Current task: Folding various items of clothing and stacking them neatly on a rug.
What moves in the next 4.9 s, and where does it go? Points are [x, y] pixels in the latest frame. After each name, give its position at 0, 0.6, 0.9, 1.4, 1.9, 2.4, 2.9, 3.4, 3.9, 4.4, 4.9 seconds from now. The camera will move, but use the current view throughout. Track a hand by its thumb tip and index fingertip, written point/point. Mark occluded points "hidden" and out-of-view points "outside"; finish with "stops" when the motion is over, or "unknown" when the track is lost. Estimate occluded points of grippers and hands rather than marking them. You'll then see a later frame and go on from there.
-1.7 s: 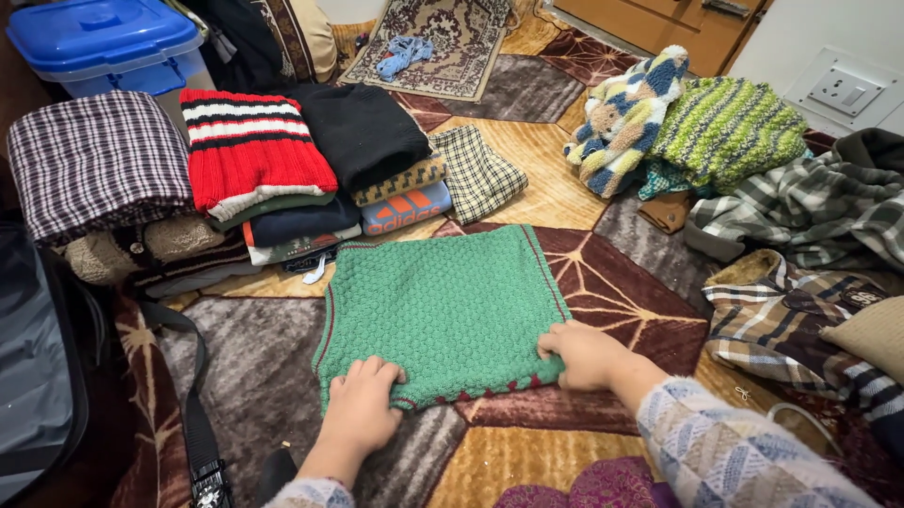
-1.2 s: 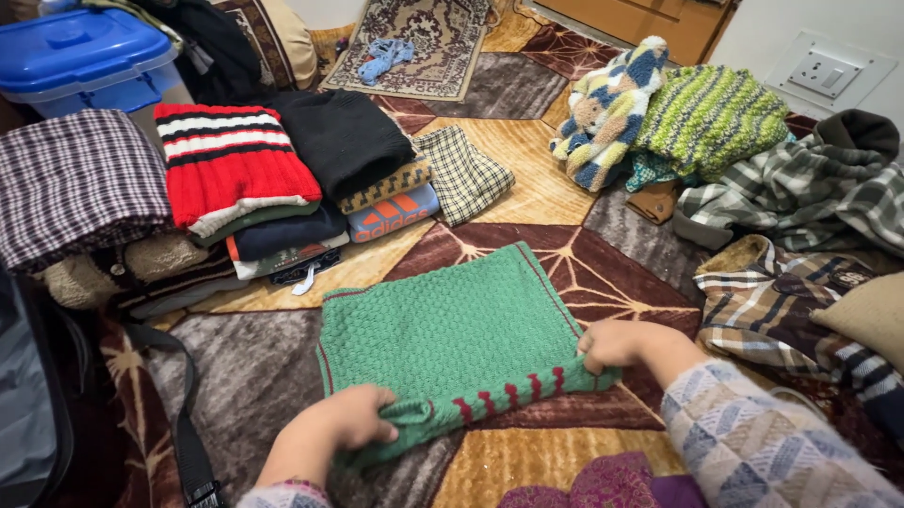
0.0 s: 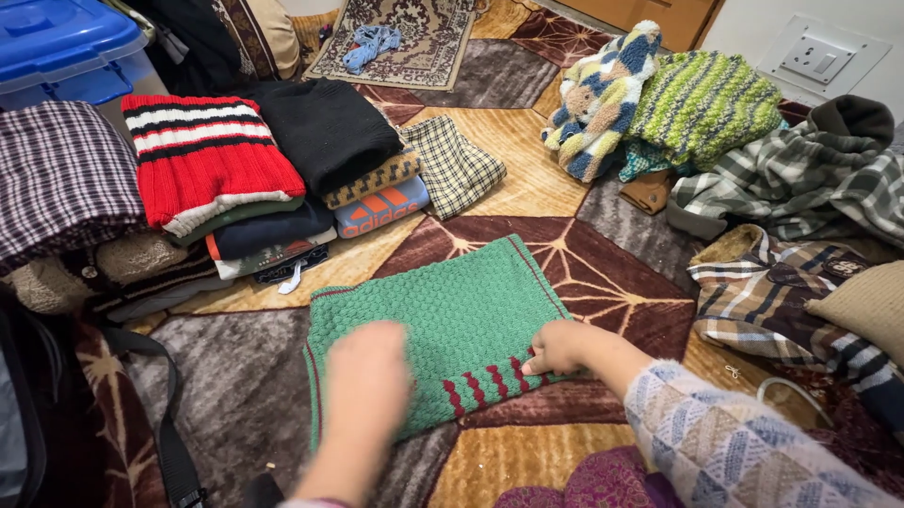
green knitted vest with maroon trim: [441, 339] [440, 334] [451, 345] [447, 357] [456, 360] [446, 361] [451, 355] [445, 358] [494, 322] [517, 330] [522, 342]
left hand: [383, 364]/[394, 366] [411, 368]/[379, 332] [352, 317]/[354, 282] [340, 321]/[341, 306] [321, 378]/[355, 347] [307, 339]/[294, 360] [316, 356]/[303, 358] [316, 366]/[304, 361] [447, 254]/[452, 250] [520, 314]/[491, 284] [490, 298]/[469, 291]
right hand: [522, 372]/[549, 365] [526, 354]/[544, 356] [507, 269]/[500, 243] [512, 267]/[509, 257] [542, 290]/[534, 297] [413, 332]/[422, 278] [334, 452]/[328, 363] [360, 458]/[327, 382] [446, 354]/[435, 320] [560, 333]/[547, 336] [562, 391]/[590, 434]

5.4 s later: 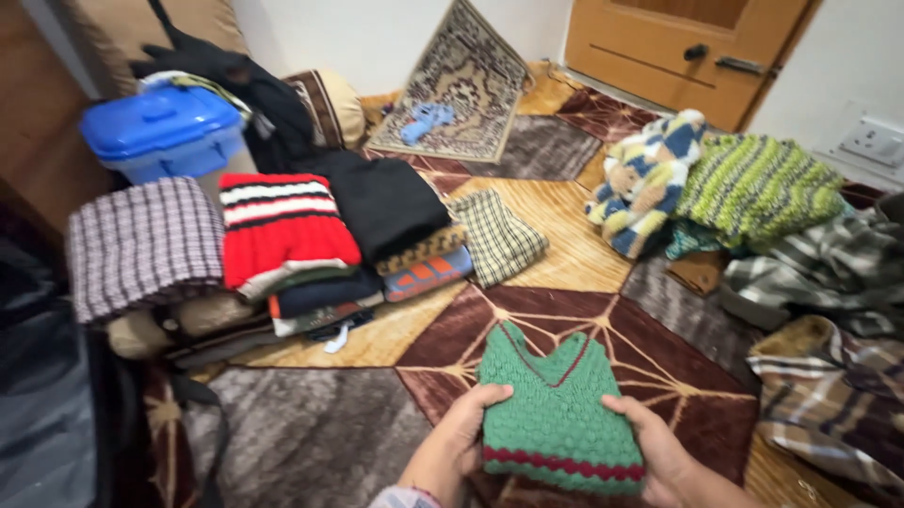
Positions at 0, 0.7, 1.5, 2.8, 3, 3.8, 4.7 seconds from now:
green knitted vest with maroon trim: [555, 412] [424, 161] [374, 195] stops
beige ribbed turtleneck sweater: hidden hidden hidden [591, 405] [511, 433] [494, 419] [568, 474]
left hand: [511, 396]/[521, 393] [389, 178]/[369, 174] [407, 272]/[367, 228] [478, 391]/[484, 390] [311, 412]/[313, 387] [475, 458]/[506, 485] outside/[555, 461]
right hand: [599, 405]/[570, 406] [496, 167]/[501, 153] [487, 290]/[499, 278] [522, 367]/[531, 379] [506, 403]/[508, 400] [517, 406]/[501, 397] [651, 314]/[622, 314]

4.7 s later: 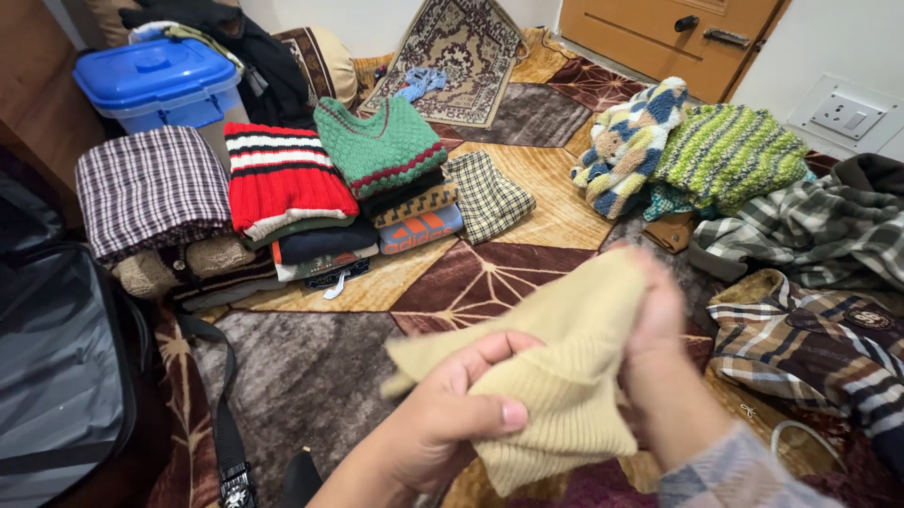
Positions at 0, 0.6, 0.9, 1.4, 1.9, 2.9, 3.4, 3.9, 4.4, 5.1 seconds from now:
beige ribbed turtleneck sweater: [551, 367] [524, 299] [436, 336] [443, 338] [444, 335] [479, 355] [479, 355] [479, 355] [479, 355] [476, 365]
left hand: [518, 413]/[540, 356] [377, 313]/[392, 299] [375, 375]/[351, 377] [408, 433]/[419, 424] [430, 385]/[399, 412] [450, 418]/[437, 362] [463, 428]/[434, 363] [460, 395]/[436, 346] [461, 392]/[440, 348] [428, 472]/[429, 424]
right hand: [630, 251]/[604, 252] [526, 216]/[510, 219] [532, 287]/[524, 283] [572, 311]/[570, 312] [556, 357]/[576, 352] [453, 391]/[449, 352] [546, 325]/[557, 295] [472, 365]/[473, 326] [599, 329]/[608, 299] [625, 390]/[611, 381]

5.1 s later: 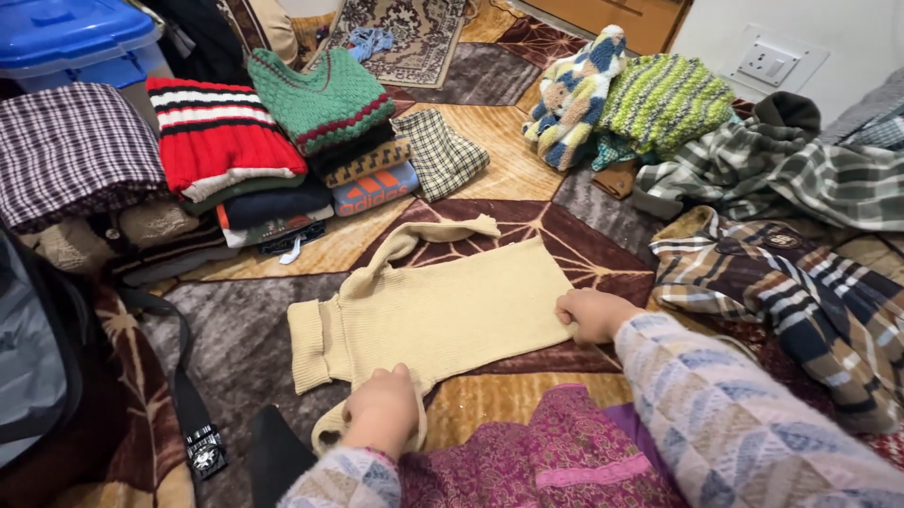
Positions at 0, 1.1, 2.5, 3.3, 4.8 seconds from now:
left hand: [403, 421]/[401, 379] [384, 316]/[378, 318] [421, 354]/[411, 323] [395, 359]/[411, 359] [423, 320]/[414, 309]
right hand: [583, 330]/[570, 323] [558, 288]/[566, 280] [540, 267]/[534, 260] [538, 314]/[540, 302] [534, 247]/[527, 256]

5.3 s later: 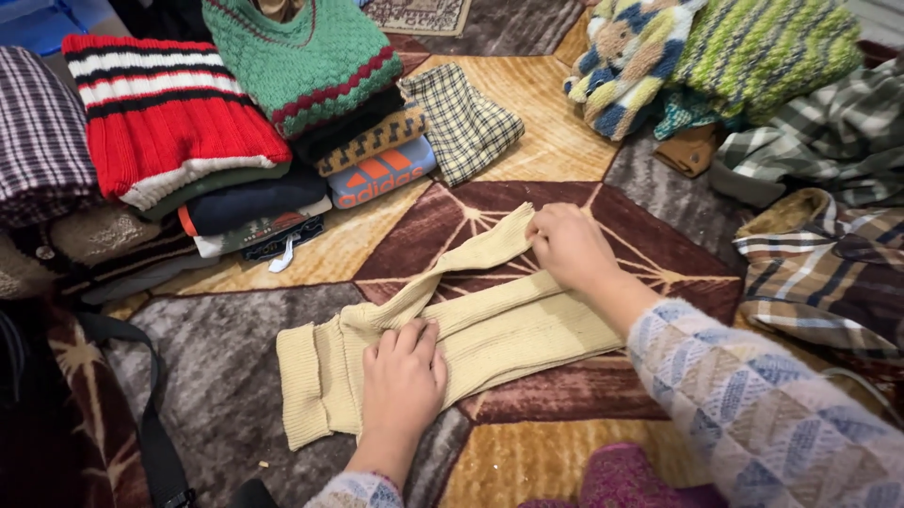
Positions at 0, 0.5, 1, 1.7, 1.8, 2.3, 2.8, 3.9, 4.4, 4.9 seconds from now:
beige ribbed turtleneck sweater: [459, 336] [460, 330] [478, 333] [470, 341] [465, 344] [467, 338] [488, 337] [589, 301] stops
left hand: [439, 354]/[435, 324] [411, 314]/[394, 273] [390, 334]/[407, 317] [419, 331]/[399, 312] [416, 330]/[400, 308] [303, 332]/[274, 356] [400, 327]/[396, 317] [583, 324]/[548, 273] [572, 316]/[531, 267] [558, 301]/[528, 272]
right hand: [531, 241]/[527, 249] [511, 268]/[501, 253] [541, 250]/[538, 255] [567, 271]/[570, 262] [533, 283]/[544, 284] [416, 326]/[428, 289] [415, 313]/[406, 285] [621, 240]/[634, 242] [623, 275]/[610, 277] [606, 355]/[619, 364]

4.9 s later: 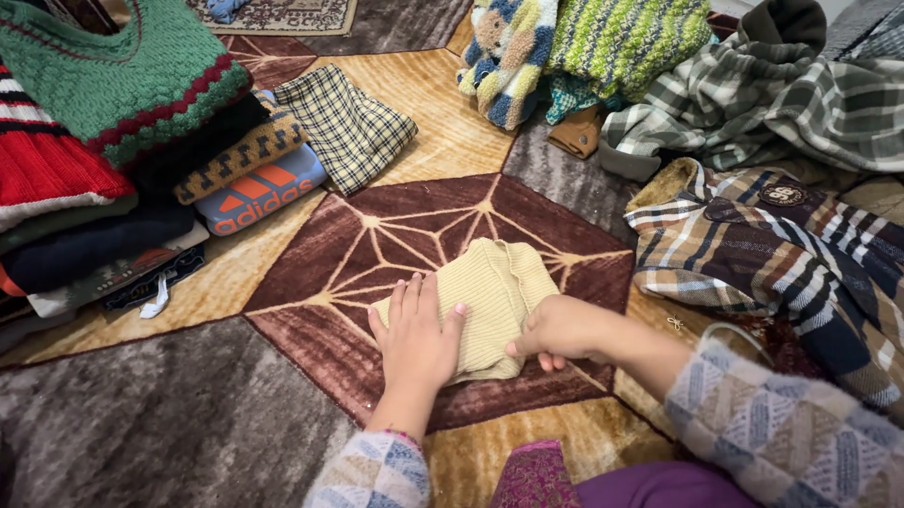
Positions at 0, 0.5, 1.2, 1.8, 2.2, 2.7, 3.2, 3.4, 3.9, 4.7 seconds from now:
beige ribbed turtleneck sweater: [477, 308] [474, 299] [472, 323] [359, 327] outside outside outside stops
brown plaid collared shirt: [774, 254] [774, 254] [774, 254] [774, 254] [774, 254] [774, 254] [774, 254] [774, 254] outside [379, 366]
left hand: [460, 304]/[432, 277] [444, 300]/[423, 276] [461, 308]/[451, 316] [348, 325]/[343, 278] outside outside outside [323, 260]/[274, 221] [617, 325]/[621, 328] [281, 380]/[301, 390]
right hand: [512, 350]/[526, 357] [507, 310]/[509, 311] [494, 331]/[491, 354] [413, 297]/[400, 293] outside outside [219, 243]/[222, 198] [439, 219]/[442, 189] [743, 267]/[769, 271] [444, 285]/[456, 238]

